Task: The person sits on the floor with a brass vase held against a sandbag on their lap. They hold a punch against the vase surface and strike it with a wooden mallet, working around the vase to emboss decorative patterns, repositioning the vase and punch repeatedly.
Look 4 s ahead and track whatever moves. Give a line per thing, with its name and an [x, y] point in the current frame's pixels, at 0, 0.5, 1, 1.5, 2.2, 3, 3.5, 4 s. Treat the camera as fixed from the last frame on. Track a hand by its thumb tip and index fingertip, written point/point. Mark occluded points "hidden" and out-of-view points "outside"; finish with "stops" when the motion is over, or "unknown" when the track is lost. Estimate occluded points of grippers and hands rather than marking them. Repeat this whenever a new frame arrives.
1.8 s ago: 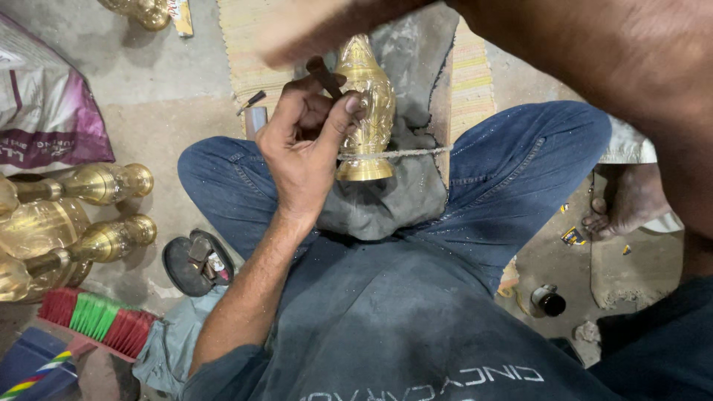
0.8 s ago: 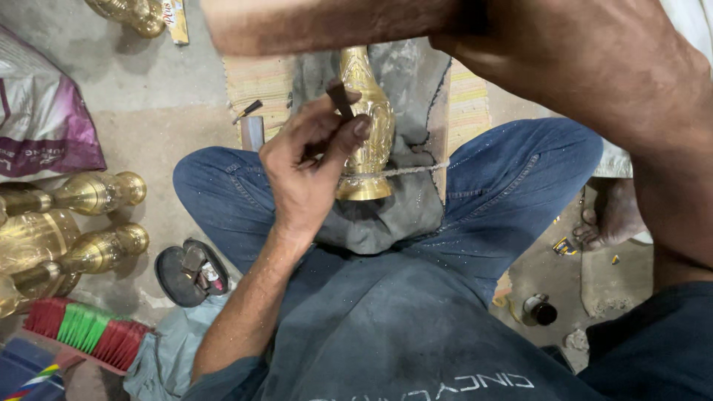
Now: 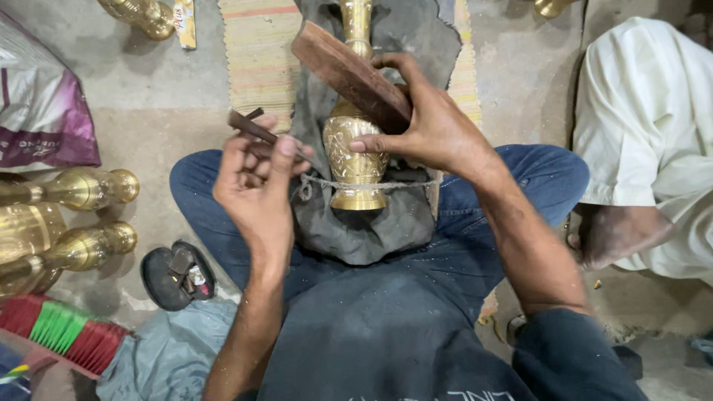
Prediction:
engraved brass vase: [356, 114] [373, 112] stops
dark metal punch: [261, 133] [347, 130] [370, 118] [368, 121] [372, 113] [282, 105] [334, 132] [339, 125]
wooden mallet stick: [359, 80] [393, 57] [409, 52] [425, 76] [475, 57] [462, 57] [385, 72] [386, 41]
left hand: [285, 139]/[270, 122] [364, 144]/[343, 116] [371, 141]/[361, 114] [371, 142]/[359, 114] [375, 141]/[363, 104] [312, 126]/[296, 99] [351, 144]/[330, 131] [358, 143]/[340, 121]
right hand: [348, 152]/[372, 59] [399, 109]/[419, 71] [460, 77]/[459, 31] [477, 79]/[488, 64] [470, 88]/[487, 45] [467, 85]/[484, 42] [465, 67]/[453, 40] [469, 59]/[479, 43]

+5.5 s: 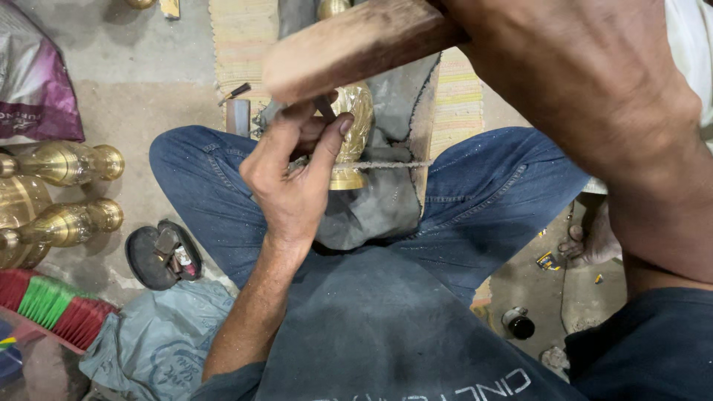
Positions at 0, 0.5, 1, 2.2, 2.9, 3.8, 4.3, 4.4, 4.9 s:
dark metal punch: [324, 108] [320, 103] [318, 104] [252, 126] [354, 108] [278, 92] [310, 101] [306, 98] [315, 97]
wooden mallet stick: [384, 39] [369, 30] [362, 23] [391, 22] [453, 33] [421, 27] [367, 1] outside outside
left hand: [342, 124]/[320, 101] [342, 121]/[319, 92] [340, 123]/[315, 100] [291, 114]/[261, 88] [351, 133]/[349, 92] [306, 105]/[284, 79] [337, 113]/[315, 109] [336, 108]/[316, 105] [339, 109]/[321, 105]
right hand: [462, 30]/[474, 18] [470, 33]/[483, 11] [451, 43]/[475, 17] [440, 53]/outside [447, 34]/outside [444, 42]/[466, 9] outside outside outside

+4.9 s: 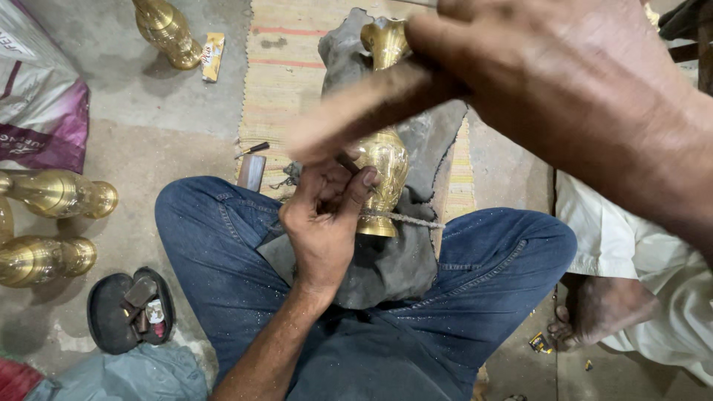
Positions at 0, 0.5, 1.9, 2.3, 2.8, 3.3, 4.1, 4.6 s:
dark metal punch: [349, 165] [341, 173] hidden hidden hidden hidden [388, 165] [381, 173]
wooden mallet stick: [401, 95] [373, 93] [379, 148] [348, 166] [379, 158] [384, 166] [419, 151] [556, 143]
left hand: [368, 177]/[353, 172] [368, 183]/[346, 185] [362, 195]/[336, 196] [357, 201]/[340, 204] [359, 202]/[340, 198] [361, 207]/[343, 198] [384, 191]/[386, 152] [375, 198]/[386, 162]
right hand: [449, 79]/[455, 50] [454, 69]/[422, 36] [449, 117]/[453, 87] [431, 139]/[439, 98] [464, 117]/[447, 78] [434, 121]/[442, 89] [439, 182]/[452, 161] [484, 157]/[507, 138]

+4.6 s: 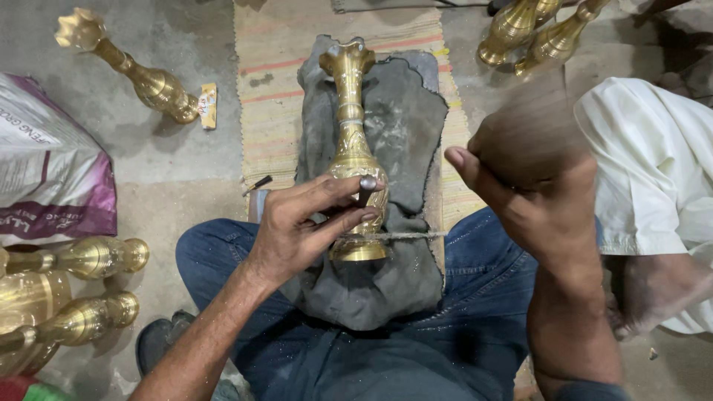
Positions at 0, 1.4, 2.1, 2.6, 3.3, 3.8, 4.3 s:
dark metal punch: [364, 193] [276, 176] [287, 206] [325, 151] [403, 155] [412, 167] [410, 170]
wooden mallet stick: [529, 134] [425, 122] [400, 158] [396, 168] [451, 179] [489, 166] [494, 169]
left hand: [364, 218]/[367, 182] [305, 193]/[299, 180] [304, 211]/[300, 196] [339, 172]/[337, 147] [400, 175]/[405, 162] [405, 188]/[413, 171] [402, 191]/[406, 171]
right hand: [458, 161]/[478, 137] [422, 168]/[440, 130] [393, 181]/[401, 156] [375, 216]/[393, 164] [444, 210]/[463, 182] [451, 192]/[467, 184] [455, 192]/[470, 185]

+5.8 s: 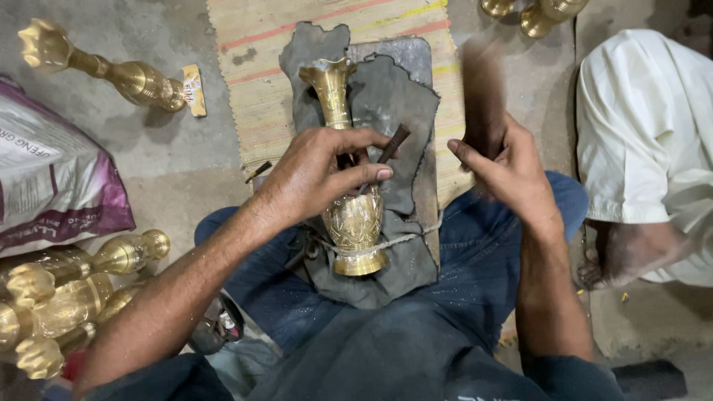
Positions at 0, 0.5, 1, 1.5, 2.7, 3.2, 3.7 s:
dark metal punch: [390, 148] [386, 149] [388, 146] [386, 146] [372, 149] [369, 148] [291, 158]
wooden mallet stick: [483, 109] [457, 121] [470, 116] [492, 96] [434, 119] [434, 112] [398, 77]
left hand: [388, 177]/[385, 145] [385, 176]/[380, 145] [386, 174]/[383, 142] [383, 177]/[378, 145] [372, 179]/[366, 147] [370, 181]/[364, 150] [317, 168]/[303, 151]
right hand: [459, 155]/[474, 137] [457, 148]/[476, 140] [463, 146]/[477, 128] [460, 148]/[479, 139] [459, 139]/[460, 114] [461, 129]/[465, 97] [428, 102]/[429, 63]

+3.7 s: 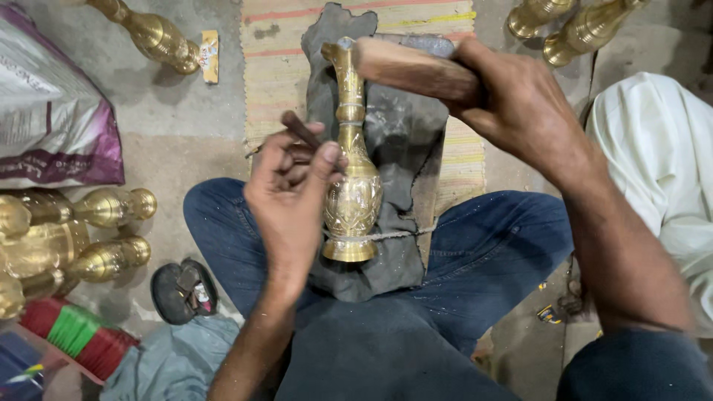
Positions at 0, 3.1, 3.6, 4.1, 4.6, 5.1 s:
dark metal punch: [306, 135] [337, 130] [355, 124] [312, 138] [287, 169] [124, 285]
wooden mallet stick: [426, 75] [419, 43] [412, 73] [430, 71] [428, 142] [447, 146]
left hand: [331, 149]/[319, 130] [360, 152]/[339, 142] [370, 151]/[354, 133] [333, 154]/[323, 132] [305, 180]/[296, 164] [161, 254]/[163, 238]
right hand: [451, 106]/[459, 66] [449, 71]/[455, 49] [449, 92]/[450, 68] [425, 125]/[447, 87] [417, 146]/[448, 134] [467, 140]/[491, 107]

